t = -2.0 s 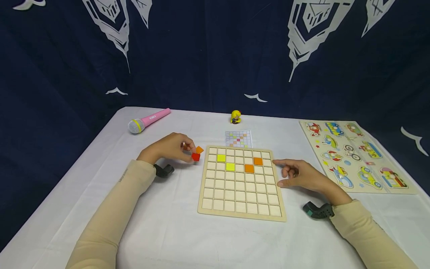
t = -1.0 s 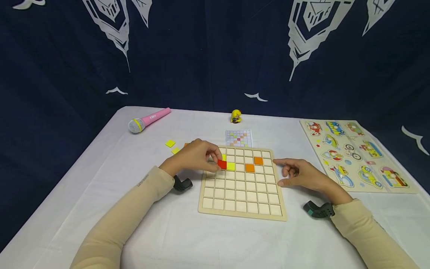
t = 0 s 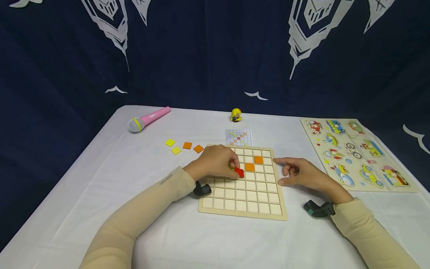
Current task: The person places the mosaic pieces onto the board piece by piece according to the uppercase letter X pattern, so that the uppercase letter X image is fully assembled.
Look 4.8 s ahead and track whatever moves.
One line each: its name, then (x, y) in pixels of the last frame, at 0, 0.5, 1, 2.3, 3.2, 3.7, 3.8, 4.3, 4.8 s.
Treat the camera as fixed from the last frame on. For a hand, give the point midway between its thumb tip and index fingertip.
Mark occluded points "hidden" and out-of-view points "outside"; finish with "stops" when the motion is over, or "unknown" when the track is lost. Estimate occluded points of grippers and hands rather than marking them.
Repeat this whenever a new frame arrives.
left hand: (242, 174) (242, 177) (243, 177) (225, 166) (197, 149) (181, 151) (180, 151) (182, 150) (189, 147)

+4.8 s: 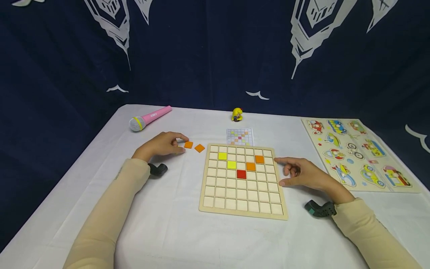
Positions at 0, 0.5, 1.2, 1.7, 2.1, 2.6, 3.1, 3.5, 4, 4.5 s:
orange square tile: (188, 145) (189, 147) (198, 152) (212, 164) (220, 172) (226, 179) (230, 181) stops
left hand: (191, 146) (192, 148) (201, 153) (213, 166) (221, 173) (228, 180) (232, 183) (232, 183) (233, 184) (230, 178)

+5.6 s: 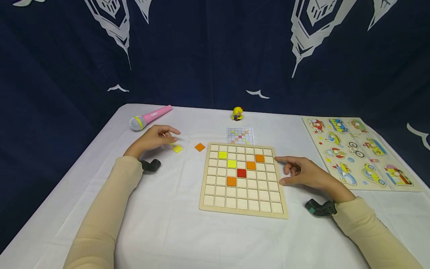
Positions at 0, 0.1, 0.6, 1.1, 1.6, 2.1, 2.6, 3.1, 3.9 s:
yellow square tile: hidden hidden (171, 141) (172, 140) (176, 139) (181, 138) (189, 139) (199, 144) (215, 153)
left hand: (182, 137) (180, 137) (174, 140) (175, 141) (178, 141) (183, 139) (192, 142) (202, 145) (218, 155)

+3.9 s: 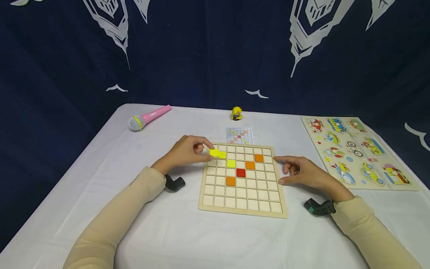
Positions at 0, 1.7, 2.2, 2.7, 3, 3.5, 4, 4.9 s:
yellow square tile: (214, 153) (252, 174) (252, 181) stops
left hand: (217, 155) (255, 175) (255, 182) (255, 184) (255, 185) (251, 176) (231, 163) (208, 146)

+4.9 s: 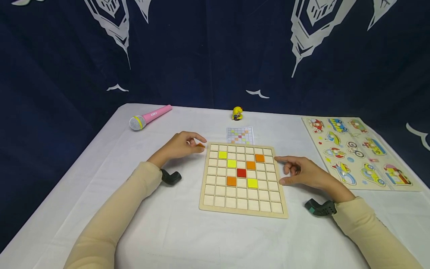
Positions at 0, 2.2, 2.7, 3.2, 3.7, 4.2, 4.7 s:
orange square tile: (200, 146) (208, 152) (216, 163) (220, 176) (221, 189) stops
left hand: (209, 146) (211, 153) (219, 166) (222, 179) (222, 191) stops

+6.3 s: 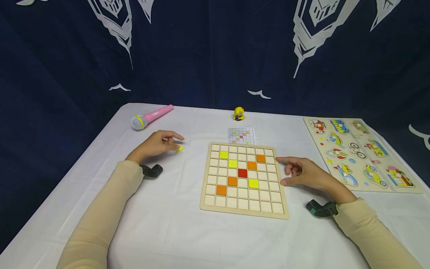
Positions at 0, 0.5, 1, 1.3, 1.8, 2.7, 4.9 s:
yellow square tile: (179, 149) (179, 149) (181, 149) (186, 150) (196, 152) (220, 164) hidden
left hand: (186, 144) (182, 147) (184, 150) (188, 151) (199, 154) (221, 166) unknown

